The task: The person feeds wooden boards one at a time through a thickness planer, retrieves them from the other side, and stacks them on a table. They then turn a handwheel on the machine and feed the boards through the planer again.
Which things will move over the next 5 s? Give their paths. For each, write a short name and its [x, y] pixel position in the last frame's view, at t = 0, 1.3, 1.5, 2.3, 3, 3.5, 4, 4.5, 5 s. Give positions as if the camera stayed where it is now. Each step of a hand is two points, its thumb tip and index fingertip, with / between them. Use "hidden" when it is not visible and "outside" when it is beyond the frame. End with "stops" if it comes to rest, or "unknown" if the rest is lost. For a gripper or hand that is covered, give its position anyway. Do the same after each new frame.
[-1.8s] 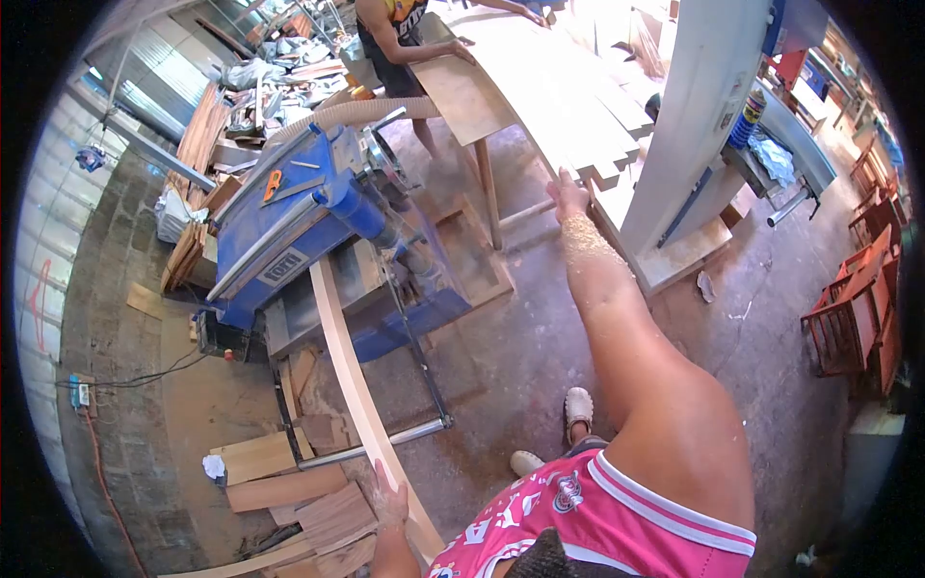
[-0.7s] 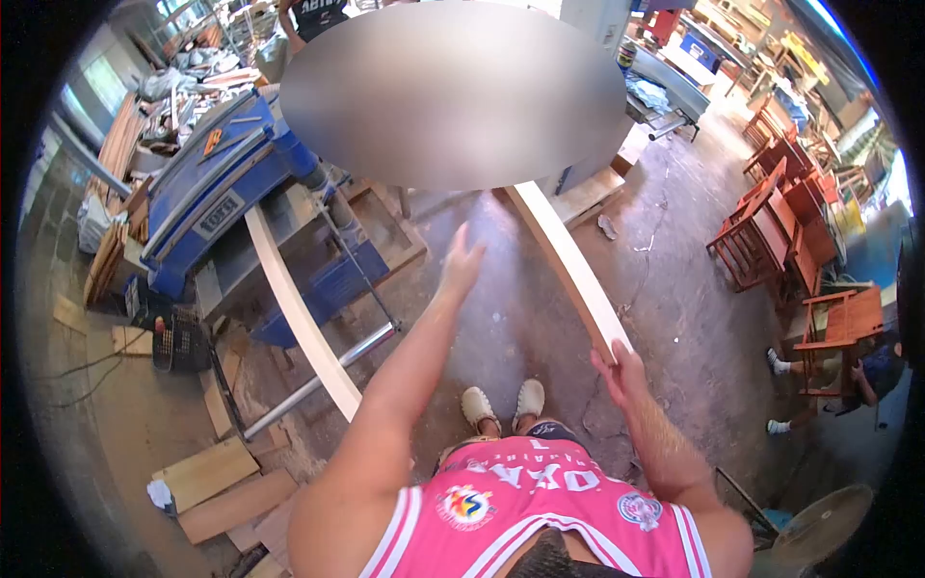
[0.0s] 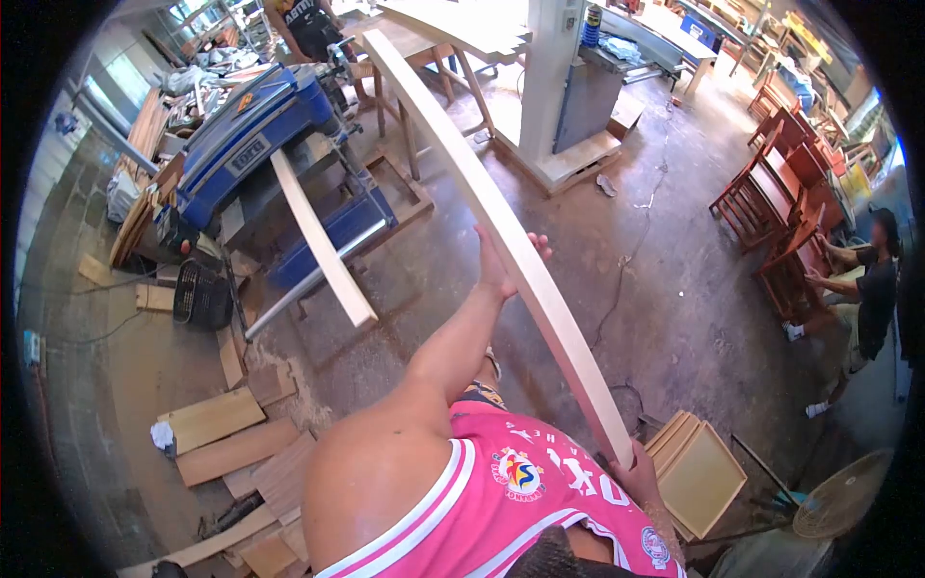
curved pale wooden board: [509, 238] [318, 339] [314, 334] [305, 318] [295, 294] [288, 291] [279, 285] [269, 253] [273, 244]
curved pale wooden board: hidden hidden hidden hidden hidden hidden hidden [448, 16] [448, 46]
left hand: [472, 224]/[522, 230] [336, 361]/[330, 361] [340, 359]/[316, 357] [321, 335]/[291, 327] [310, 315]/[282, 304] [302, 306]/[276, 292] [301, 306]/[276, 296] [328, 305]/[284, 305] [368, 163]/[351, 151]
right hand: [611, 464]/[624, 438] [402, 475]/[416, 476] [383, 455]/[401, 458] [379, 426]/[390, 421] [496, 355]/[503, 354] [472, 261]/[486, 250] [479, 79]/[482, 69] [479, 56]/[474, 44] [500, 109]/[495, 90]

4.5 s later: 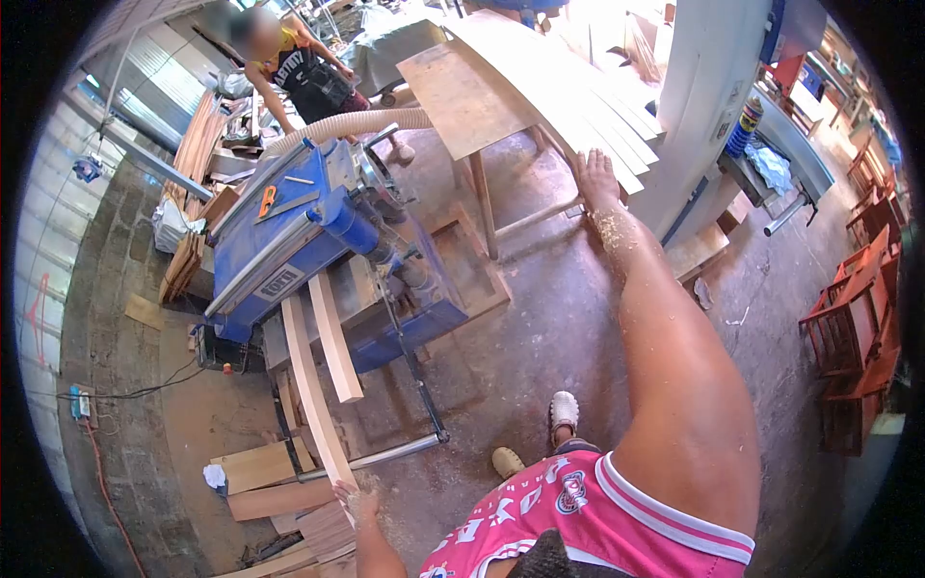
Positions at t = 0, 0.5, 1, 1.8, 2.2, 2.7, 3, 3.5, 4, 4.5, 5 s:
curved pale wooden board: [542, 94] [515, 232] [484, 498] outside outside outside outside outside outside outside outside
left hand: [377, 489]/[334, 482] [414, 403]/[392, 376] [520, 331]/[567, 334] [473, 562]/[503, 555] [431, 562]/[461, 570] [444, 563]/[451, 572] [439, 563]/[445, 570] [431, 533]/[449, 540] [405, 514]/[436, 513] [433, 532]/[441, 518] [418, 514]/[429, 505]
right hand: [587, 174]/[581, 151] [603, 341]/[603, 308] outside outside outside outside outside outside outside outside outside

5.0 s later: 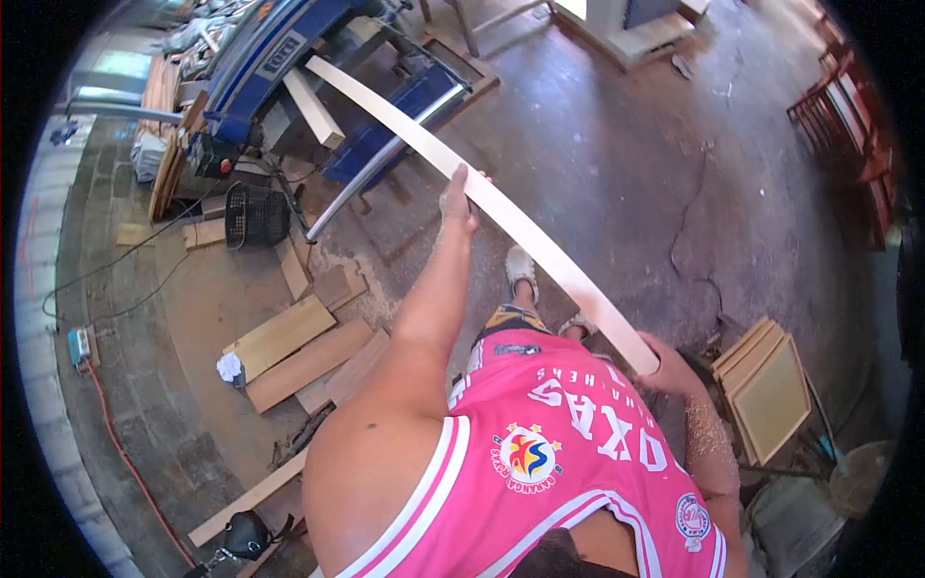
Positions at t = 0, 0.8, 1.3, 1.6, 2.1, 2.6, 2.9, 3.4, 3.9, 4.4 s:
curved pale wooden board: [480, 191] [426, 167] [415, 177] [413, 176] [392, 159] [362, 137] [352, 113] [336, 72] stops
left hand: [459, 166]/[470, 169] [446, 168]/[395, 160] [418, 164]/[371, 154] [411, 158]/[366, 150] [401, 147]/[364, 130] [386, 135]/[355, 118] [399, 96]/[374, 86] outside outside outside
right hand: [636, 380]/[638, 334] [539, 311]/[540, 273] [506, 304]/[505, 263] [540, 232]/[543, 208] [570, 118]/[576, 114] outside outside outside [722, 124]/[728, 107] [725, 168]/[721, 145]

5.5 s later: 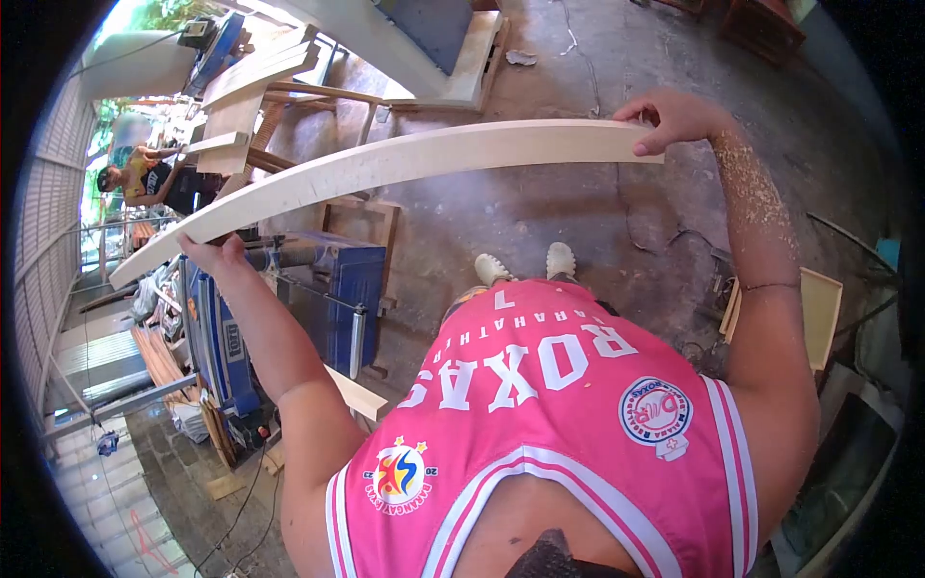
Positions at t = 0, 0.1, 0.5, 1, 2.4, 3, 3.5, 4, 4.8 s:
curved pale wooden board: [369, 166] [371, 165] [352, 263] [415, 361] [370, 395] [369, 382] [348, 379] [314, 360] [308, 360]
curved pinkish wooden board: hidden hidden hidden hidden hidden hidden hidden [252, 83] [305, 94]
left hand: [176, 235]/[197, 211] [177, 248]/[195, 217] [244, 306]/[241, 276] [350, 365]/[369, 329] [383, 388]/[367, 393] [367, 382]/[343, 384] [354, 371]/[331, 382] [344, 364]/[316, 374] [278, 104]/[293, 101]
right hand: [641, 157]/[622, 128] [647, 155]/[629, 116] [676, 219]/[692, 193] [683, 414]/[676, 389] [484, 458]/[468, 425] [468, 373]/[464, 348] [432, 222]/[438, 205] [306, 55]/[327, 57] [461, 118]/[478, 115]

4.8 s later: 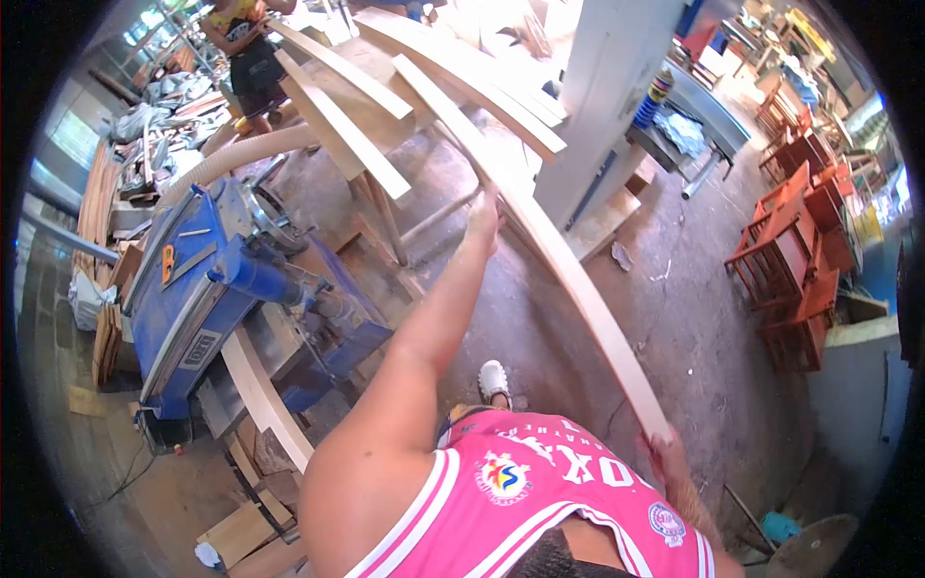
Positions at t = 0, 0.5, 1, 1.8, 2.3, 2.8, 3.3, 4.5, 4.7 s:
curved pinkish wooden board: [538, 228] [573, 344] [495, 438] [382, 522] [352, 510] [348, 498] [321, 490] [258, 445] [279, 463]
left hand: [490, 188]/[494, 190] [538, 330]/[593, 329] [484, 520]/[521, 517] [336, 535]/[351, 519] [352, 543]/[314, 529] [337, 531]/[308, 518] [335, 522]/[304, 515] [306, 447]/[277, 431] [372, 330]/[351, 306]
right hand: [653, 437]/[651, 423] [654, 550]/[672, 534] [640, 565]/[652, 554] outside outside outside outside [539, 141]/[569, 132] [535, 171]/[552, 158]

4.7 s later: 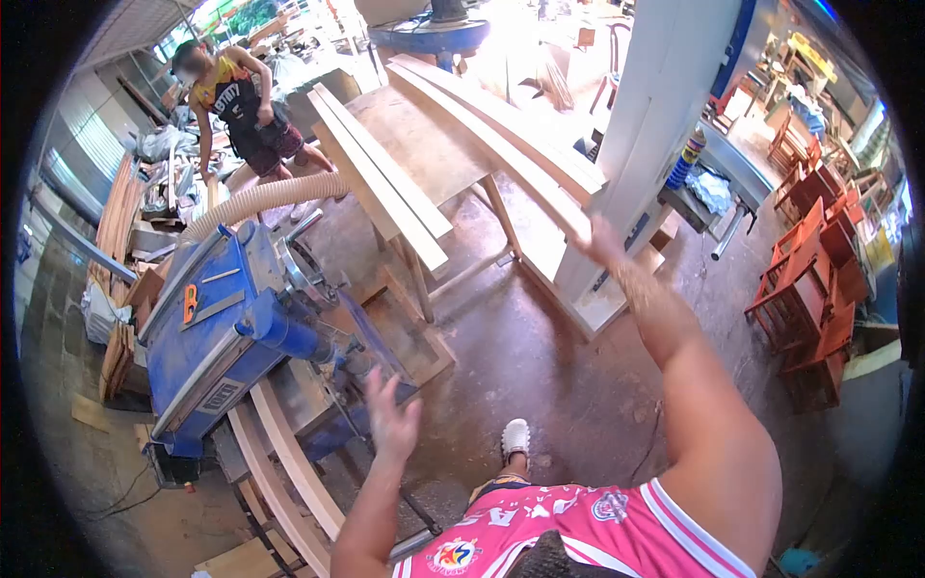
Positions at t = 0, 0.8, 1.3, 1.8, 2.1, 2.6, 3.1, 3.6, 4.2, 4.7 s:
curved streaked wooden board: [499, 144] [586, 353] [566, 508] outside outside outside outside outside outside outside
left hand: [416, 403]/[394, 378] [558, 325]/[601, 332] outside/[599, 549] outside outside outside outside outside outside outside
right hand: [576, 239]/[592, 226] [665, 563]/[677, 555] [689, 565]/[681, 564] outside outside outside outside outside outside outside

